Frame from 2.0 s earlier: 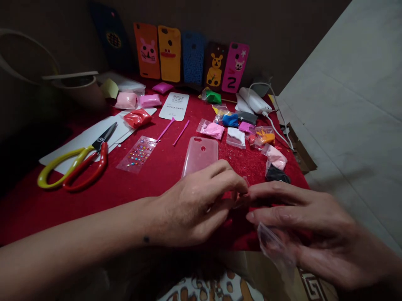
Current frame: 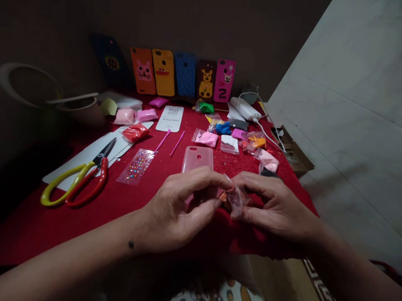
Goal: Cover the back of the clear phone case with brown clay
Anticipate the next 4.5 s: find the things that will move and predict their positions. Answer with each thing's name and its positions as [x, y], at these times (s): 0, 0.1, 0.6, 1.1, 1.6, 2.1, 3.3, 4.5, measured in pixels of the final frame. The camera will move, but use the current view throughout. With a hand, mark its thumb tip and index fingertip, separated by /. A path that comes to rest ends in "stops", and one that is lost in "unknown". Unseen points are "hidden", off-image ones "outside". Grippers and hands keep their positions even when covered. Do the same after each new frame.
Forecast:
small clear zip bag: [237, 199] [236, 198] [231, 187] [231, 189] [231, 189] [234, 190] [234, 210] [238, 207]
small wrapped piece of reddish-brown clay: [224, 196] [224, 197] [226, 188] [229, 190] [232, 192] [235, 194] [235, 215] [238, 212]
left hand: [216, 196]/[231, 191] [217, 196]/[228, 191] [222, 193]/[221, 194] [217, 197]/[230, 185] [221, 202]/[229, 199] [224, 203]/[226, 166] [227, 196]/[224, 206] [223, 186]/[218, 191]
right hand: [229, 218]/[233, 207] [227, 215]/[228, 205] [226, 202]/[230, 201] [225, 202]/[228, 202] [229, 206]/[223, 202] [231, 207]/[223, 197] [238, 197]/[233, 200] [238, 183]/[242, 197]

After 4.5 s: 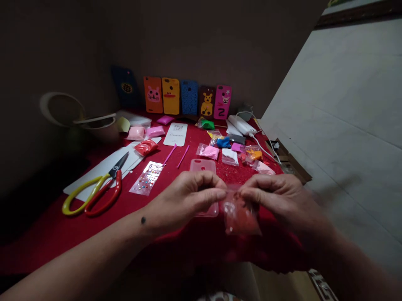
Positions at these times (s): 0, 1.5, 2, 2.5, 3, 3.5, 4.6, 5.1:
small clear zip bag: [241, 213] [234, 145] stops
small wrapped piece of reddish-brown clay: [241, 218] [233, 145] stops
bag of orange-brown clay: hidden [226, 172] [217, 174] [223, 172] [220, 175] [220, 173] [220, 169] [220, 169]
left hand: [228, 191]/[223, 196] [224, 164]/[213, 177] [217, 173]/[207, 180] [218, 170]/[212, 178] [213, 176]/[205, 184] [203, 175]/[199, 181] [215, 173]/[216, 176] [213, 175]/[216, 172]
right hand: [240, 188]/[244, 201] [222, 182]/[220, 163] [223, 186]/[210, 165] [221, 187]/[216, 157] [224, 184]/[214, 160] [223, 180]/[214, 160] [217, 180]/[214, 151] [217, 180]/[215, 153]

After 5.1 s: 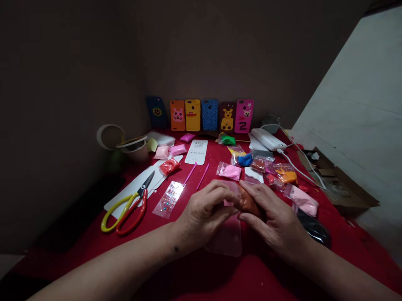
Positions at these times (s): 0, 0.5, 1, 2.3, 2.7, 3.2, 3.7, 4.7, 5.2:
bag of orange-brown clay: [245, 201] [243, 203] [245, 203] [247, 207] [253, 227] [250, 214] [249, 217] [252, 213] [250, 218]
left hand: [237, 208]/[240, 204] [235, 206]/[237, 212] [235, 207]/[231, 210] [244, 226]/[239, 216] [243, 236]/[240, 232] [243, 224]/[248, 202] [244, 224]/[246, 210] [241, 220]/[248, 204] [253, 244]/[253, 222]
right hand: [242, 211]/[238, 181] [240, 217]/[236, 185] [240, 214]/[237, 185] [246, 217]/[244, 185] [244, 240]/[240, 200] [237, 223]/[241, 210] [240, 226]/[240, 213] [249, 221]/[242, 197] [245, 227]/[240, 191]

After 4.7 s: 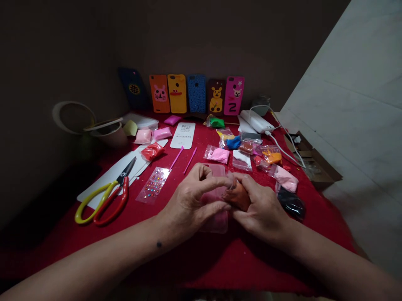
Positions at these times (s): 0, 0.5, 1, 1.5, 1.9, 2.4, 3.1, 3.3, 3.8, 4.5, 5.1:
bag of orange-brown clay: [237, 194] [235, 199] [237, 198] [236, 204] [237, 194] [234, 205] [237, 199] [235, 201] [240, 193] [237, 204] [239, 189]
lump of brown clay: hidden hidden hidden hidden hidden hidden [219, 201] [219, 206] [223, 193] [222, 207] [217, 185]
left hand: [226, 202]/[234, 186] [236, 223]/[238, 202] [220, 205]/[227, 192] [236, 228]/[226, 216] [240, 218]/[234, 189] [232, 241]/[231, 224] [229, 218]/[228, 216] [235, 226]/[221, 222] [234, 209]/[232, 205] [238, 237]/[227, 222] [234, 199]/[228, 190]
right hand: [234, 201]/[227, 180] [230, 207]/[226, 174] [234, 200]/[229, 171] [228, 200]/[226, 176] [234, 195]/[231, 169] [228, 201]/[224, 178] [231, 201]/[228, 175] [232, 194]/[227, 173] [236, 191]/[233, 168] [237, 194]/[227, 173] [240, 194]/[234, 166]

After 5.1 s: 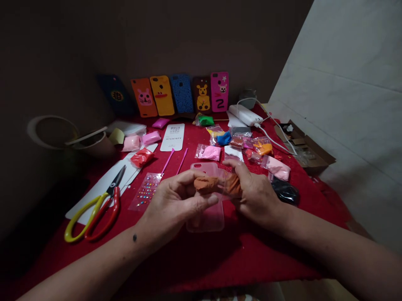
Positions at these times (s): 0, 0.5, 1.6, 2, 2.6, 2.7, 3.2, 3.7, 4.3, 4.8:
bag of orange-brown clay: [231, 185] [231, 183] [227, 190] [227, 191] [223, 198] [222, 199] [230, 181] [235, 169] [236, 167] [242, 172]
lump of brown clay: [205, 184] [204, 188] [201, 183] [199, 183] [207, 184] [207, 186] [198, 179] [197, 175] [189, 173] [212, 185]
left hand: [222, 197]/[217, 187] [219, 200]/[219, 188] [219, 194]/[212, 190] [215, 189]/[209, 185] [232, 207]/[211, 194] [233, 206]/[213, 195] [219, 200]/[210, 188] [189, 156]/[206, 176] [190, 168]/[190, 165] [218, 191]/[215, 172]
right hand: [233, 190]/[224, 163] [227, 188]/[224, 164] [226, 197]/[220, 172] [227, 199]/[219, 172] [226, 205]/[216, 183] [224, 208]/[214, 192] [233, 191]/[228, 184] [226, 176]/[233, 166] [228, 171]/[231, 166] [214, 189]/[203, 169]

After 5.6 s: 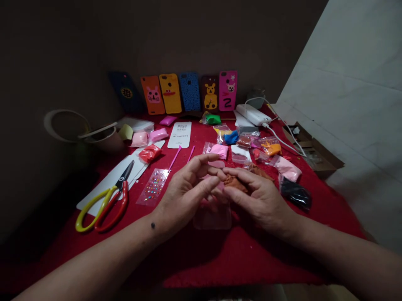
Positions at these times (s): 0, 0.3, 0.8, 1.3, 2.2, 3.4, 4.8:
lump of brown clay: [234, 183] [235, 179] [236, 180] [242, 183] [229, 181] [227, 196] [226, 189]
left hand: [222, 178]/[220, 159] [216, 170]/[215, 164] [213, 170]/[216, 167] [210, 168]/[216, 169] [226, 178]/[221, 168] [228, 185]/[227, 181] [231, 191]/[236, 187]
right hand: [223, 189]/[216, 173] [234, 167]/[223, 173] [232, 174]/[221, 168] [241, 162]/[227, 174] [232, 173]/[219, 163] [227, 189]/[215, 193] [226, 206]/[217, 190]

